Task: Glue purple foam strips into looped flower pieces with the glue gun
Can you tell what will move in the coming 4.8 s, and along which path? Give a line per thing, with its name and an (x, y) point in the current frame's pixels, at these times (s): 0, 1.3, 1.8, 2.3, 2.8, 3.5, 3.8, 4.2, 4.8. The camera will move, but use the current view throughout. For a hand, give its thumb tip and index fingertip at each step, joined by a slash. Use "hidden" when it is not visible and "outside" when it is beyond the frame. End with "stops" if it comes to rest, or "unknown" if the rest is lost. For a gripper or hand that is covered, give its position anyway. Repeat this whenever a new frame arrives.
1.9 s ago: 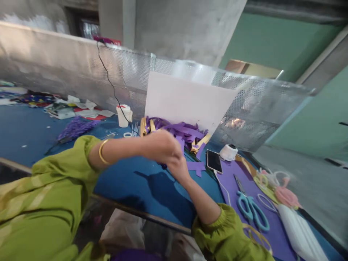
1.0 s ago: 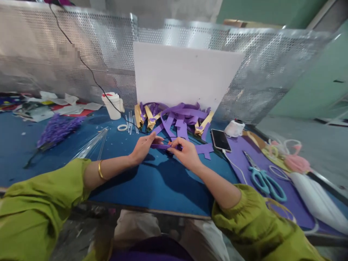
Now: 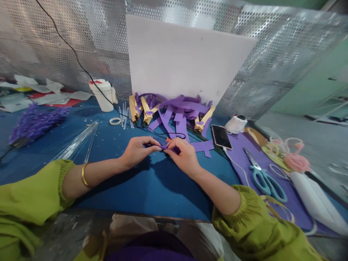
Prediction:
long purple foam strip: (165, 149) (167, 143) (166, 141) (164, 146) (165, 149) (173, 172) (177, 175) stops
left hand: (161, 148)/(160, 148) (158, 143)/(157, 142) (156, 141)/(155, 143) (161, 148)/(161, 146) (160, 148)/(161, 149) (142, 152)/(142, 153) stops
right hand: (165, 149)/(169, 152) (170, 144)/(174, 147) (171, 143)/(175, 145) (167, 147)/(171, 150) (165, 150)/(167, 152) (185, 180)/(185, 174) (180, 146)/(169, 143) (173, 145)/(167, 142) (163, 163)/(169, 156)

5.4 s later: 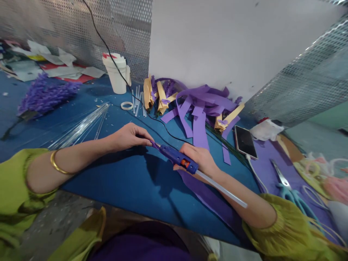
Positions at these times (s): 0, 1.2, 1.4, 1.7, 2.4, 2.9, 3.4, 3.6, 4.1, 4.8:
long purple foam strip: (195, 186) (194, 185) (195, 185) (195, 185) (194, 183) (193, 182) (192, 180) (191, 180) (190, 178) (189, 177)
blue hot glue gun: (179, 159) (182, 159) (184, 159) (184, 159) (186, 158) stops
left hand: (153, 145)/(154, 145) (151, 142)/(150, 143) (151, 141)/(150, 142) (151, 141)/(150, 141) (148, 137)/(148, 138) (146, 135)/(147, 136) (144, 132)/(144, 134) (144, 133)/(144, 134) (145, 134)/(143, 136) (146, 136)/(144, 138)
right hand: (171, 166)/(180, 160) (174, 167)/(185, 162) (175, 166)/(185, 161) (175, 166)/(186, 161) (178, 164)/(189, 160) (180, 163)/(191, 161) (180, 162)/(192, 161) (180, 161)/(192, 160) (179, 163)/(191, 160) (178, 161)/(189, 159)

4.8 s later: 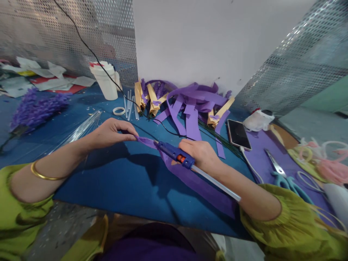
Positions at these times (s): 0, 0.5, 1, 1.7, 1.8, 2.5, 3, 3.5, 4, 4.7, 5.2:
long purple foam strip: (183, 175) (182, 175) (182, 175) (179, 174) (177, 169) (179, 163) (201, 130) (186, 129) (179, 136) (181, 137) (179, 139)
blue hot glue gun: (177, 154) (179, 155) (179, 156) (177, 156) (176, 153) (182, 140) (184, 144) stops
left hand: (137, 138)/(136, 141) (135, 135)/(135, 137) (135, 134)/(135, 136) (135, 134)/(134, 135) (135, 135)/(134, 137) (138, 129)/(138, 130) (163, 121)/(163, 119) (161, 129)/(162, 128) (166, 143)/(166, 140) (170, 147)/(166, 148) (171, 148)/(171, 143)
right hand: (171, 160)/(182, 157) (174, 158)/(185, 157) (173, 159)/(185, 158) (179, 154)/(184, 156) (183, 151)/(184, 152) (188, 136)/(180, 131) (193, 135)/(194, 109) (193, 133)/(191, 133) (188, 139)/(187, 141) (188, 133)/(191, 138) (187, 137)/(191, 142)

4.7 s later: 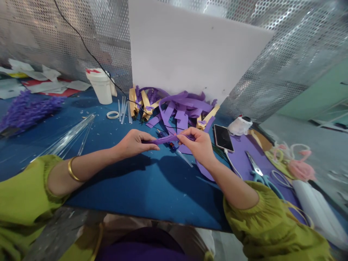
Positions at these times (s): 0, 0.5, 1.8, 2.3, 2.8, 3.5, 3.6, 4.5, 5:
long purple foam strip: (171, 138) (169, 141) (166, 145) (165, 147) (164, 147) (160, 147) (162, 145) (167, 137) (170, 140)
left hand: (160, 148)/(157, 149) (162, 148)/(161, 144) (163, 148)/(161, 151) (163, 149)/(161, 151) (161, 151)/(163, 146) (154, 133)/(153, 136) (155, 135)/(153, 136) (144, 122)/(141, 119) (158, 139)/(155, 142)
right hand: (177, 135)/(180, 139) (176, 138)/(179, 143) (171, 147)/(174, 150) (169, 149)/(172, 152) (168, 148)/(172, 152) (171, 148)/(173, 151) (171, 149)/(173, 152) (181, 142)/(181, 144) (181, 141)/(183, 144)

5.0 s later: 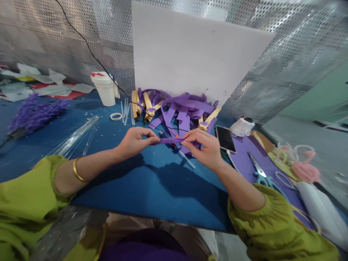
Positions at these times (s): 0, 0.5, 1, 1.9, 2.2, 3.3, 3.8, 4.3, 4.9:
long purple foam strip: (172, 141) (171, 144) (169, 148) (175, 138) (175, 137) (175, 133) (175, 132) (173, 133) (172, 139)
left hand: (160, 140)/(158, 143) (161, 144)/(161, 144) (165, 150)/(165, 147) (160, 142)/(159, 143) (161, 139)/(161, 146) (158, 137)/(157, 139) (158, 135)/(155, 139) (157, 132)/(155, 138) (159, 138)/(156, 144)
right hand: (183, 142)/(186, 145) (179, 147)/(181, 149) (173, 153)/(175, 154) (187, 136)/(190, 141) (188, 135)/(190, 141) (192, 131)/(194, 136) (192, 130)/(195, 135) (189, 133)/(192, 137) (184, 137)/(187, 142)

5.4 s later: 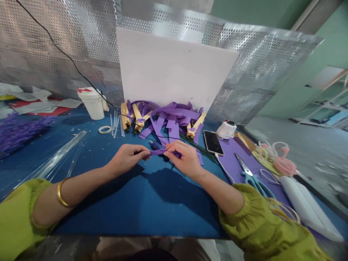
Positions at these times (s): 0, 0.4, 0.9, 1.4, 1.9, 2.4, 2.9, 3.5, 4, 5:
long purple foam strip: (159, 152) (157, 155) (157, 159) (157, 151) (164, 148) (162, 152) (162, 146) (162, 140) (163, 140) (160, 154)
left hand: (151, 153)/(151, 158) (153, 156)/(151, 160) (155, 158)/(155, 161) (154, 144)/(152, 150) (162, 148)/(159, 149) (161, 150)/(157, 153) (157, 150)/(155, 152) (148, 144)/(144, 147) (150, 145)/(150, 144) (159, 154)/(157, 158)
right hand: (164, 153)/(167, 157) (161, 158)/(163, 161) (158, 161)/(161, 164) (164, 151)/(167, 155) (167, 149)/(170, 153) (164, 152)/(167, 156) (171, 145)/(173, 149) (176, 140)/(180, 144) (176, 140)/(179, 144) (163, 156)/(164, 158)

